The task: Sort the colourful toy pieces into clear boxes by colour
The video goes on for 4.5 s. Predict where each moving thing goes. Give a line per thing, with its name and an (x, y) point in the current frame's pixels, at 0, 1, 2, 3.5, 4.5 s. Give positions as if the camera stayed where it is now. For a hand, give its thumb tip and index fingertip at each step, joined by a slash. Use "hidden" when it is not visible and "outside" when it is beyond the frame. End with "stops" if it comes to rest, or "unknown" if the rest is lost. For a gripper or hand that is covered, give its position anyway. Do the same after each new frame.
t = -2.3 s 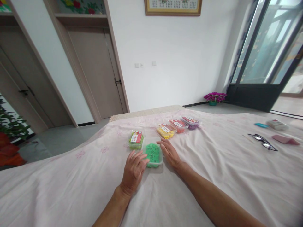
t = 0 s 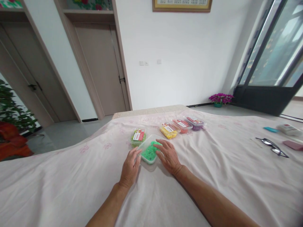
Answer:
clear plastic box: (150, 152) (151, 153) (152, 151) (154, 156) (154, 159)
clear plastic lid: (150, 149) (151, 151) (152, 148) (154, 153) (154, 156)
pile of green flower-shaped toy pieces: (150, 152) (151, 152) (154, 148) (155, 155) (154, 159)
left hand: (139, 157)/(142, 151) (141, 157)/(142, 148) (143, 156)/(140, 148) (153, 171)/(152, 165) (149, 167)/(150, 168)
right hand: (157, 151)/(154, 146) (159, 147)/(157, 141) (146, 160)/(149, 161) (165, 141)/(162, 139) (162, 141)/(159, 145)

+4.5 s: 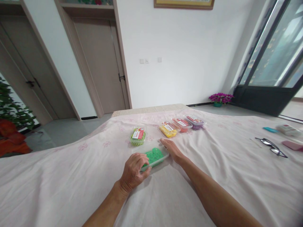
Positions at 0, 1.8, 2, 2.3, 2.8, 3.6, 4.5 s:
clear plastic box: (153, 158) (144, 151) (142, 150) (145, 154) (149, 155) (152, 158) (154, 158)
clear plastic lid: (153, 154) (145, 148) (143, 147) (146, 152) (149, 152) (152, 153) (154, 154)
pile of green flower-shaped toy pieces: (153, 157) (143, 154) (141, 152) (145, 154) (149, 154) (152, 158) (155, 157)
left hand: (148, 166)/(149, 167) (148, 157)/(132, 140) (147, 158)/(130, 141) (152, 161)/(137, 144) (148, 161)/(146, 146) (138, 154)/(139, 152) (141, 154)/(142, 153)
right hand: (162, 140)/(158, 144) (146, 156)/(147, 159) (145, 157)/(145, 156) (144, 157)/(144, 148) (148, 158)/(150, 161) (161, 148)/(155, 148) (159, 149)/(157, 152)

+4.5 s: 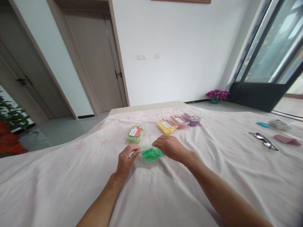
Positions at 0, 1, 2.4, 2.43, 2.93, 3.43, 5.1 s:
clear plastic lid: (151, 151) (150, 152) (154, 151) (154, 151) (153, 150) (153, 149) (175, 151)
left hand: (139, 151)/(139, 150) (144, 159)/(147, 153) (142, 150)/(141, 139) (142, 150)/(141, 139) (143, 149)/(142, 139) (142, 147)/(142, 138) (137, 151)/(139, 143)
right hand: (156, 146)/(154, 149) (157, 156)/(154, 158) (159, 143)/(154, 141) (158, 143)/(154, 142) (147, 140)/(145, 139) (147, 137)/(145, 139) (176, 139)/(175, 136)

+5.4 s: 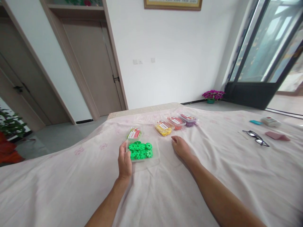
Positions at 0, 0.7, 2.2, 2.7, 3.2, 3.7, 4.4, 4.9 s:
clear plastic box: (143, 153) (153, 151) (145, 151) (148, 148) (149, 148) (150, 149) (91, 147) (71, 153)
pile of green flower-shaped toy pieces: (141, 151) (158, 162) (157, 167) stops
left hand: (129, 150)/(127, 142) (140, 158)/(150, 155) (136, 151)/(132, 145) (135, 149)/(128, 145) unknown
right hand: (174, 142)/(172, 138) (172, 144)/(171, 137) (150, 153)/(145, 149) (160, 138)/(157, 129) (166, 144)/(161, 130) (167, 140)/(163, 132) (173, 140)/(171, 136) (171, 142)/(168, 138)

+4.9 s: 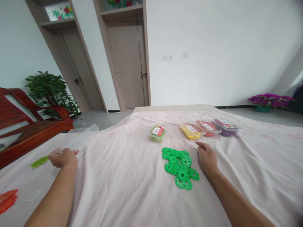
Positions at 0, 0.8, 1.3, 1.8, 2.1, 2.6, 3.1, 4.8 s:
clear plastic box: (110, 135) (84, 139) hidden hidden hidden hidden hidden hidden
clear box with red and white label: (158, 132) (158, 132) (158, 132) (161, 135) (171, 143) (177, 144) (175, 145) (167, 145)
pile of lime green square toy pieces: (157, 136) (157, 136) (157, 136) (161, 138) (170, 142) (177, 142) (176, 145) (168, 143)
right hand: (200, 148)/(196, 143) (201, 148)/(197, 143) (201, 148)/(196, 144) (200, 149)/(195, 144) (193, 147)/(190, 142) (178, 154)/(179, 138) (181, 148)/(179, 144) (187, 148)/(180, 141)

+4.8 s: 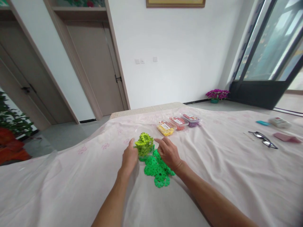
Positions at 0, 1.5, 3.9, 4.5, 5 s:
clear box with red and white label: (145, 146) (154, 143) (75, 157) stops
pile of lime green square toy pieces: (144, 145) (150, 162) (152, 157) (153, 153) (147, 156)
left hand: (136, 147)/(135, 138) (131, 139)/(130, 137) (68, 170)/(62, 167) (166, 165)/(165, 150) (140, 152)/(142, 148)
right hand: (161, 145)/(155, 140) (168, 137)/(165, 132) (173, 140)/(172, 134) (169, 137)/(165, 130) (168, 172)/(155, 150)

